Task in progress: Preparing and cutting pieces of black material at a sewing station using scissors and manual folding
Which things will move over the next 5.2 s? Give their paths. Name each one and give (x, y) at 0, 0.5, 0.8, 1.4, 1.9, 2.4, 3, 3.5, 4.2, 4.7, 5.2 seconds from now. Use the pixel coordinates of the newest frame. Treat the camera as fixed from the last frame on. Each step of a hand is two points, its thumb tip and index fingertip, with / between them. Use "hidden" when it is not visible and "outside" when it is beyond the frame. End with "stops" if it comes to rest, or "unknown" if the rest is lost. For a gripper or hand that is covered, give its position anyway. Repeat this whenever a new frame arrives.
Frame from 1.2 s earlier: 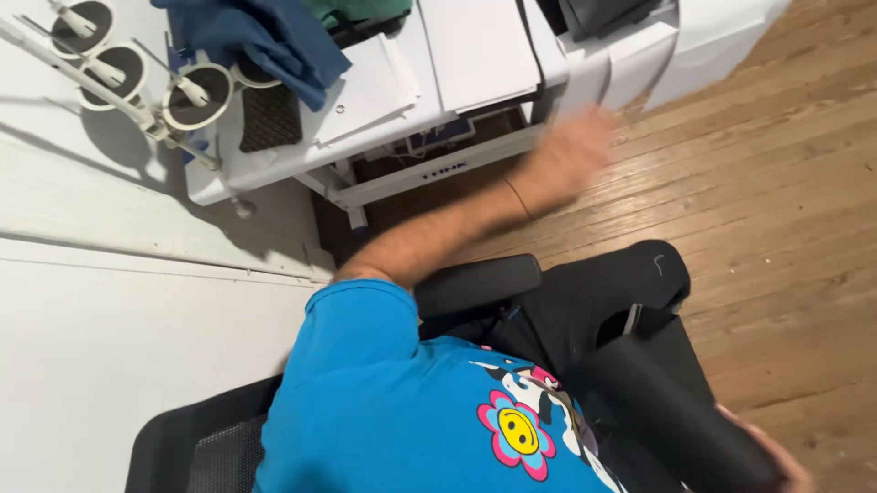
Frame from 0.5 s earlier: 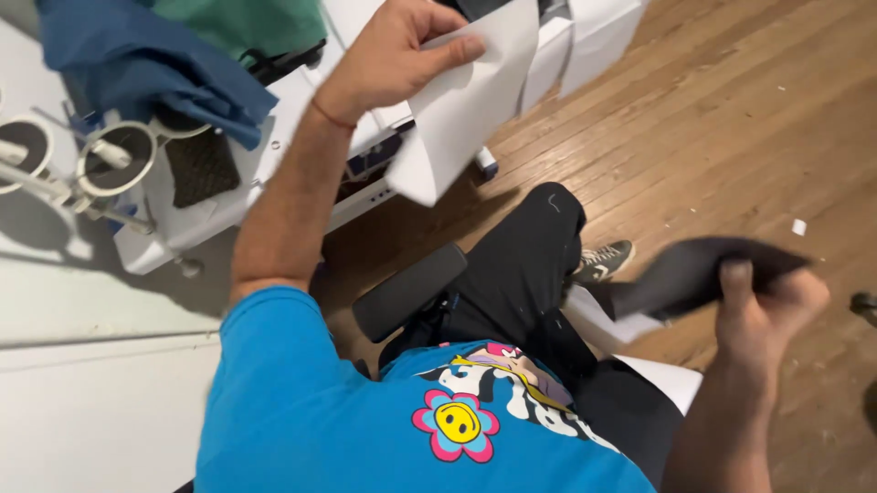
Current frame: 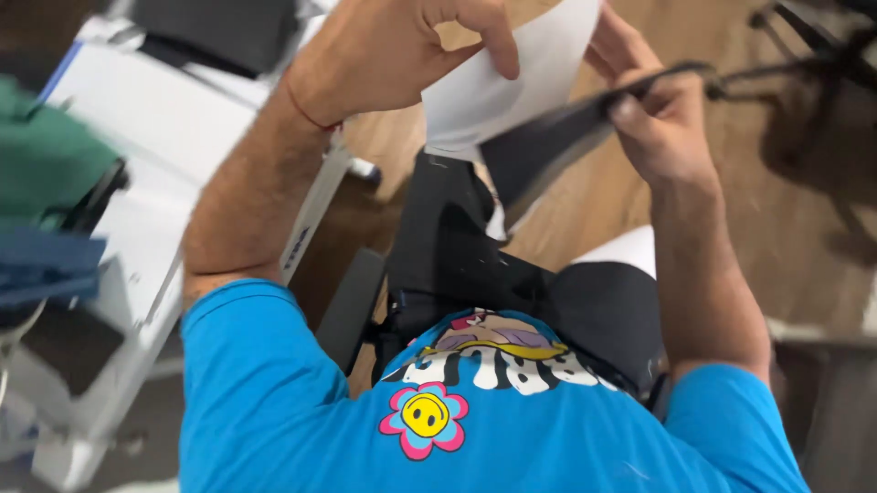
black material piece: (562, 140) (673, 144) (707, 143) (779, 244) (826, 334) outside outside outside outside outside outside
white fabric piece: (507, 85) (697, 54) (731, 76) (689, 282) (712, 357) (814, 325) outside outside outside outside outside
left hand: (494, 48)/(511, 73) (625, 89)/(665, 35) (677, 118)/(680, 111) (764, 201)/(774, 180) (811, 255)/(814, 267) (874, 234)/outside outside unknown
right hand: (619, 108)/(598, 107) (728, 112)/(712, 130) (744, 148)/(830, 119) outside/(836, 300) outside/(871, 414) outside outside outside outside outside outside

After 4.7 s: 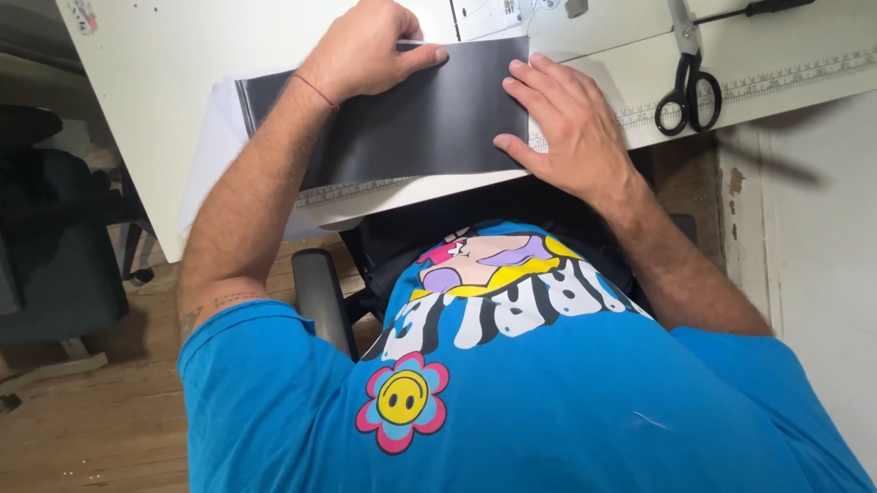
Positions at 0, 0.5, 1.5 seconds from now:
black material piece: (411, 120) (409, 112) (407, 103)
white fabric piece: (219, 137) (222, 131) (224, 160)
left hand: (445, 53)/(411, 61) (440, 47)/(413, 56) (441, 24)/(398, 40)
right hand: (498, 137)/(507, 79) (502, 126)/(506, 70) (507, 95)/(497, 44)

